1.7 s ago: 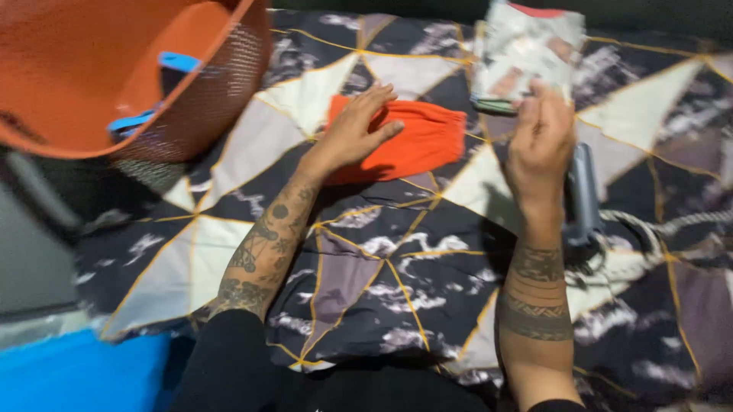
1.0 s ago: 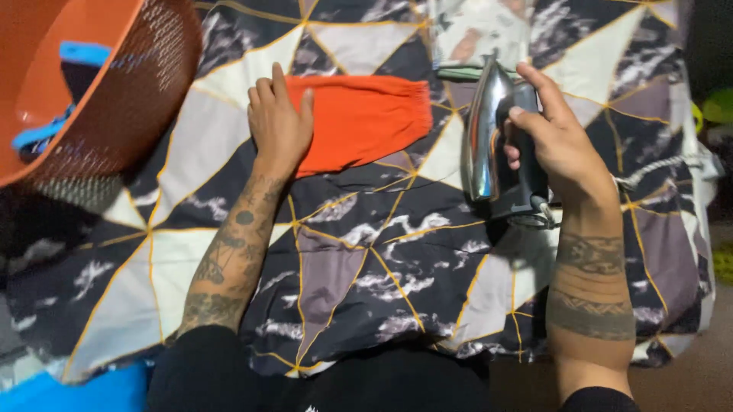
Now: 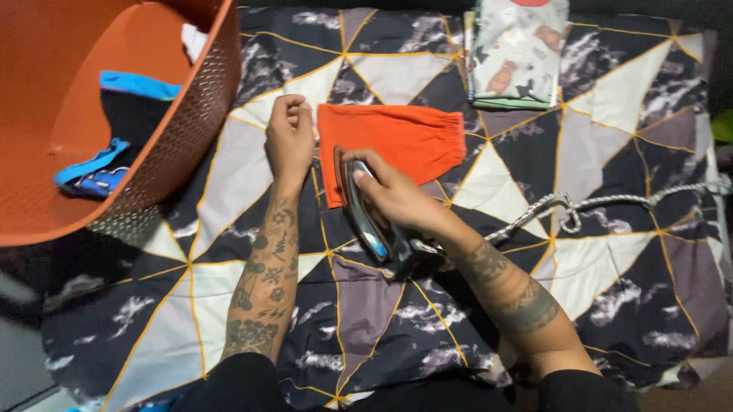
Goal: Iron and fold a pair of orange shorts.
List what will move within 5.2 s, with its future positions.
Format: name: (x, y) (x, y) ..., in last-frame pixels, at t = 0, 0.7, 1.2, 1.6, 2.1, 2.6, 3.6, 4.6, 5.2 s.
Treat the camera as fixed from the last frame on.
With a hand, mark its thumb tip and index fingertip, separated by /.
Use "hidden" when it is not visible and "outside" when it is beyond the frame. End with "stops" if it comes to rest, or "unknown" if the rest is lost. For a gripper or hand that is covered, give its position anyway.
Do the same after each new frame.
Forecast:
gray corded clothes iron: (378, 217) (433, 142) (439, 184) (425, 155) (441, 193) (352, 162) (426, 168) (412, 155) (413, 180)
left hand: (305, 107)/(303, 102) (388, 150)/(377, 106) (384, 143)/(373, 108) (377, 143)/(366, 106) (324, 181)/(359, 127) (294, 117)/(294, 112) (384, 152)/(365, 115) (356, 144)/(339, 108) (343, 143)/(332, 111)
right hand: (359, 174)/(347, 162) (423, 91)/(418, 79) (426, 154)/(415, 139) (406, 115)/(395, 102) (426, 157)/(414, 144) (339, 115)/(328, 107) (418, 120)/(410, 111) (395, 106)/(386, 96) (394, 149)/(383, 140)

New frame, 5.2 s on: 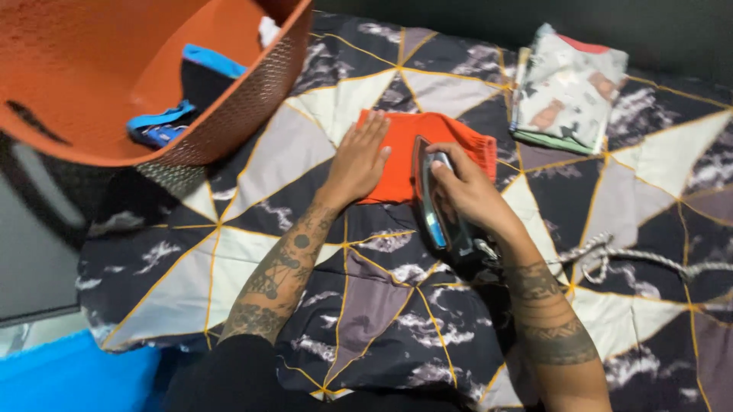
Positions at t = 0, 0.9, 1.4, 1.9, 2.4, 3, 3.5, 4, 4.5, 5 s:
gray corded clothes iron: (444, 200) (453, 210) (437, 162) (441, 207) (409, 155) (473, 205) (487, 195) (481, 203) (482, 211) (477, 210)
left hand: (388, 151)/(385, 119) (394, 152)/(395, 121) (390, 149)/(390, 119) (374, 133)/(355, 100) (367, 130)/(365, 110) (413, 155)/(412, 125) (420, 181)/(415, 133) (439, 153)/(435, 119) (438, 165)/(433, 128) (425, 142)/(429, 118)
right hand: (434, 167)/(425, 156) (451, 175)/(442, 162) (436, 119)/(429, 110) (442, 168)/(433, 157) (407, 106)/(403, 98) (463, 162)/(459, 148) (483, 151)/(478, 139) (475, 164)/(470, 153) (476, 173)/(472, 160) (473, 171)/(465, 156)

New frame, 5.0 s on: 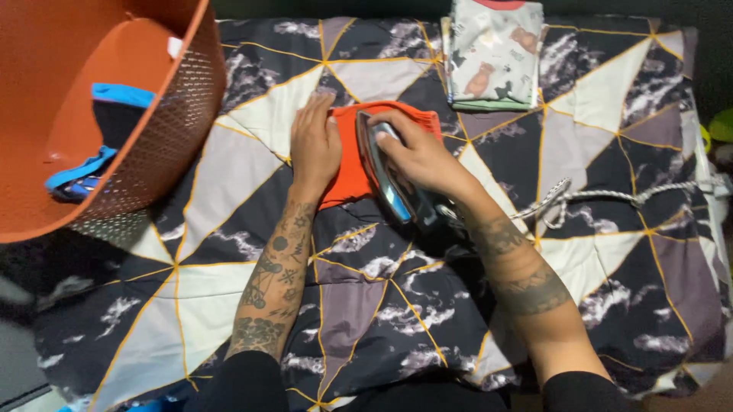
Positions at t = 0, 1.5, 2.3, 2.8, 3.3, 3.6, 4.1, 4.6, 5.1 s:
gray corded clothes iron: (395, 174) (334, 158) (323, 162) (406, 177) (396, 148) (418, 178) (404, 161) (395, 173) (382, 166)
left hand: (335, 120)/(333, 95) (277, 179)/(279, 138) (282, 165)/(274, 132) (344, 125)/(343, 99) (361, 128)/(350, 97) (362, 133)/(348, 101) (344, 124)/(345, 102) (336, 131)/(328, 104) (333, 139)/(312, 112)
right hand: (379, 137)/(370, 124) (309, 111)/(303, 108) (299, 120)/(294, 113) (391, 138)/(385, 127) (383, 103)/(379, 95) (407, 140)/(402, 129) (384, 121)/(378, 111) (377, 134)/(369, 125) (363, 134)/(353, 124)

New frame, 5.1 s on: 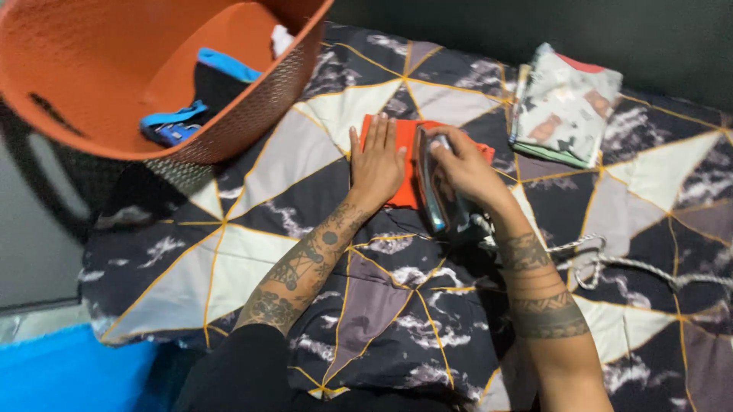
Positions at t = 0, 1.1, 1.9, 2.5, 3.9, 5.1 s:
orange shorts: (409, 158) (447, 159) (432, 158) (415, 146) (452, 172) (432, 177)
gray corded clothes iron: (442, 185) (578, 227) (570, 228) (570, 228) (570, 228) (564, 213)
left hand: (402, 149)/(389, 120) (401, 152)/(388, 123) (380, 155)/(373, 141) (388, 152)/(383, 139) (437, 139)/(439, 133) (460, 185)/(457, 141)
right hand: (435, 150)/(427, 139) (602, 187)/(601, 176) (484, 162)/(490, 161) (411, 178)/(424, 151) (508, 112)/(499, 94) (579, 194)/(612, 166)

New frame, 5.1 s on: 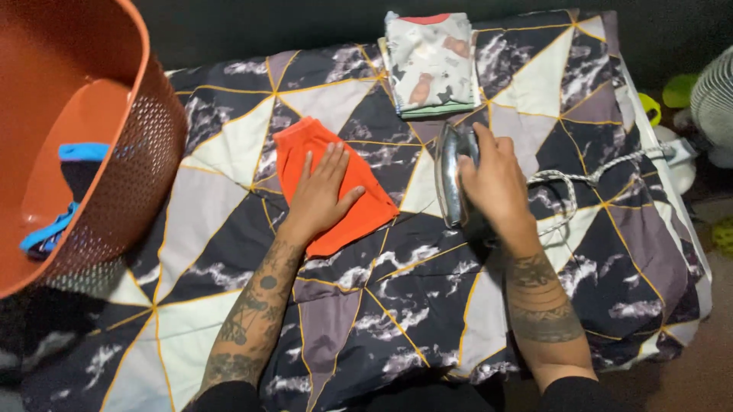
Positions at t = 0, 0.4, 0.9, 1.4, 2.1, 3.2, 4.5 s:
orange shorts: (338, 189) (338, 189) (318, 195) (326, 194) (314, 194) (318, 206) (312, 193)
gray corded clothes iron: (464, 177) (454, 177) (350, 200) (369, 213) (360, 204) (372, 220) (350, 185)
left hand: (361, 189)/(343, 149) (316, 159)/(307, 136) (280, 150)/(268, 144) (307, 133)/(285, 148) (294, 136)/(287, 133) (313, 146)/(313, 127) (298, 145)/(273, 121)
right hand: (464, 159)/(480, 124) (450, 154)/(448, 122) (328, 171)/(317, 140) (346, 186)/(337, 169) (331, 178)/(320, 157) (354, 195)/(341, 170) (325, 151)/(316, 137)

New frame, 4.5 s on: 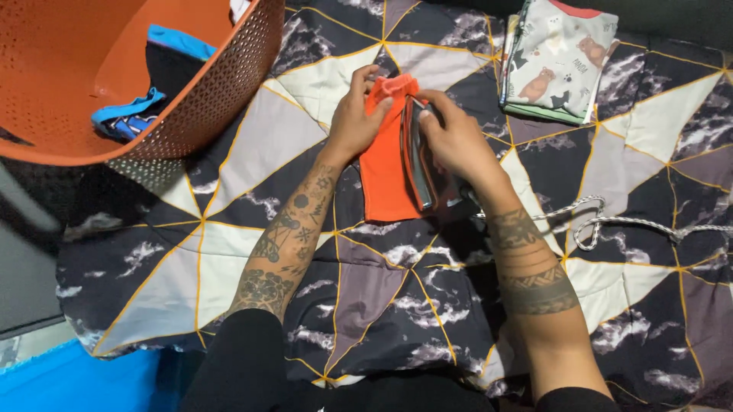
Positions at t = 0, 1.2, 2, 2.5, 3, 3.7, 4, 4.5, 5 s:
gray corded clothes iron: (428, 158) (443, 197) (428, 173) (436, 171) (442, 171) (422, 164) (429, 180) (429, 164) (432, 199)
left hand: (392, 100)/(375, 68) (410, 96)/(389, 75) (392, 91)/(384, 64) (389, 126)/(398, 106) (392, 112)/(380, 84) (383, 89)/(372, 85) (388, 85)/(379, 83) (389, 85)/(381, 82) (378, 81)/(373, 81)
right hand: (424, 115)/(418, 97) (434, 167)/(429, 139) (419, 135)/(412, 117) (430, 135)/(428, 116) (432, 134)/(427, 116) (406, 127)/(399, 111) (414, 150)/(405, 125) (418, 125)/(415, 104) (417, 168)/(412, 150)

